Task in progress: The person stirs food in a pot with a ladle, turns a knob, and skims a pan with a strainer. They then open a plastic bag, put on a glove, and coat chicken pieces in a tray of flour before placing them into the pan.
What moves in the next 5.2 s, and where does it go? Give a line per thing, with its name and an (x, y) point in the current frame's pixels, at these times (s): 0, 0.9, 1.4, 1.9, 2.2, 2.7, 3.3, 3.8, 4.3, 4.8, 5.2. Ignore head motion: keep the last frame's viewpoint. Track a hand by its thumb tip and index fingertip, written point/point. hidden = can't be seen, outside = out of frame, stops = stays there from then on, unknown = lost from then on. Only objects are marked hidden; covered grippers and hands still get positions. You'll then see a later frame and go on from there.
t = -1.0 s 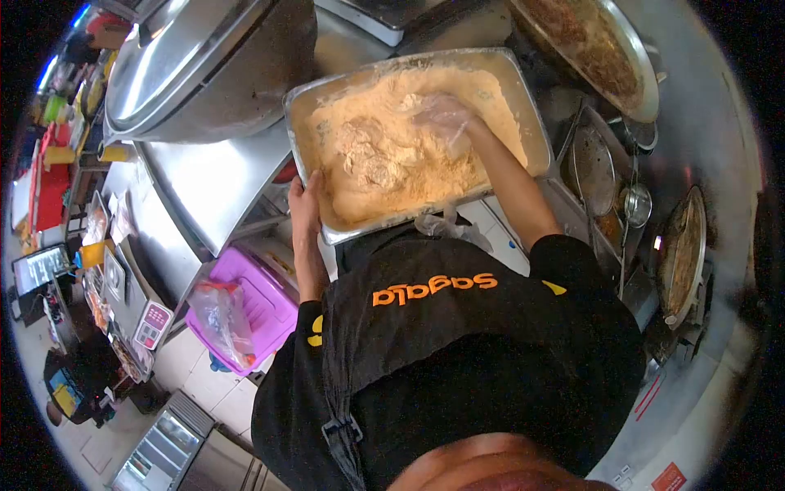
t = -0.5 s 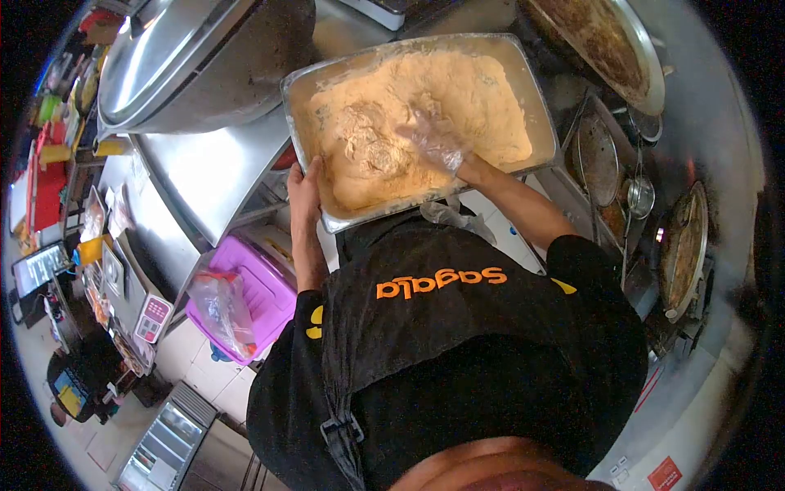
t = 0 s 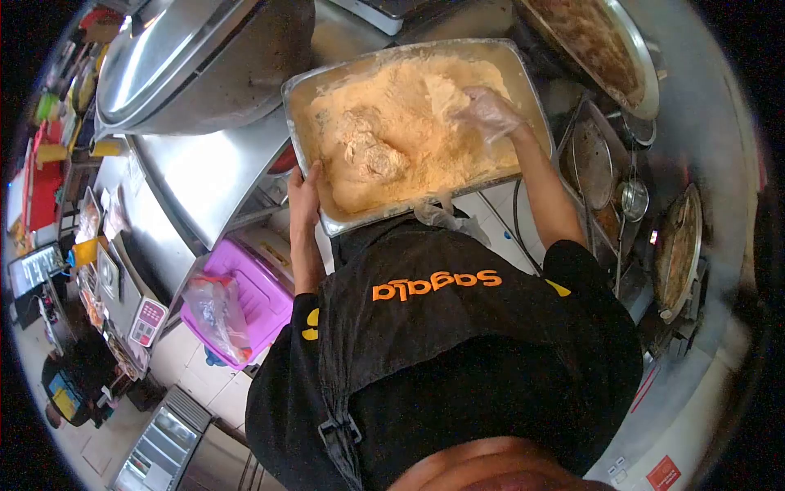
metal tray of flour: (417, 133) (421, 128) (432, 121) (432, 120) (433, 121) (435, 122) (435, 120) (432, 114) (429, 119) (421, 127) (418, 129)
flat floured chicken piece: (446, 98) (471, 110) (464, 105) (457, 101) (471, 94) (468, 108) (595, 17) (587, 11) hidden hidden hidden
right hand: (454, 119)/(457, 101) (473, 114)/(470, 92) (457, 108)/(461, 108) (465, 101)/(473, 101) (478, 106)/(482, 102) (482, 116)/(486, 119) (623, 32)/(617, 23) (595, 10)/(599, 14) (587, 3)/(584, 2) (390, 111)/(390, 77) (410, 144)/(404, 103)

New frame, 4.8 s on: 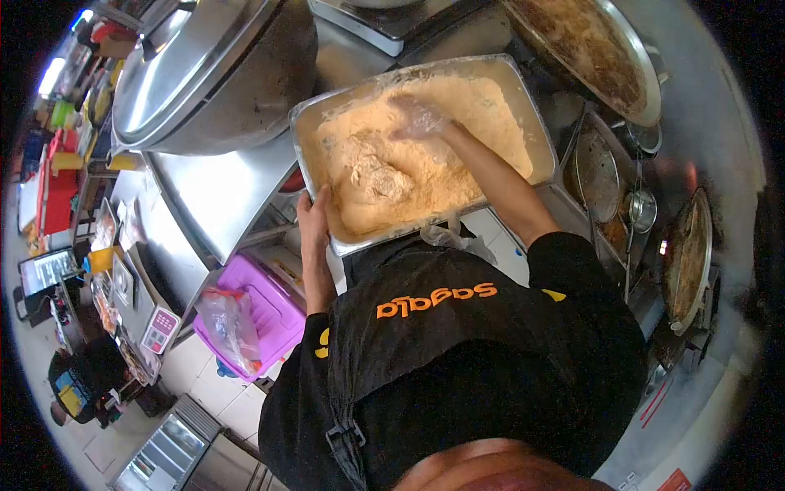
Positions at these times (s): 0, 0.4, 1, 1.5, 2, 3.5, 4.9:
lumpy floured chicken piece: (384, 182) (384, 182) (384, 182) (384, 182) hidden (412, 157) (474, 144)
right hand: (393, 134)/(393, 100) (412, 167)/(407, 125) (396, 139)/(394, 111) (387, 177)/(356, 158) (376, 190)/(365, 180) (414, 166)/(414, 143) (468, 127)/(467, 101)

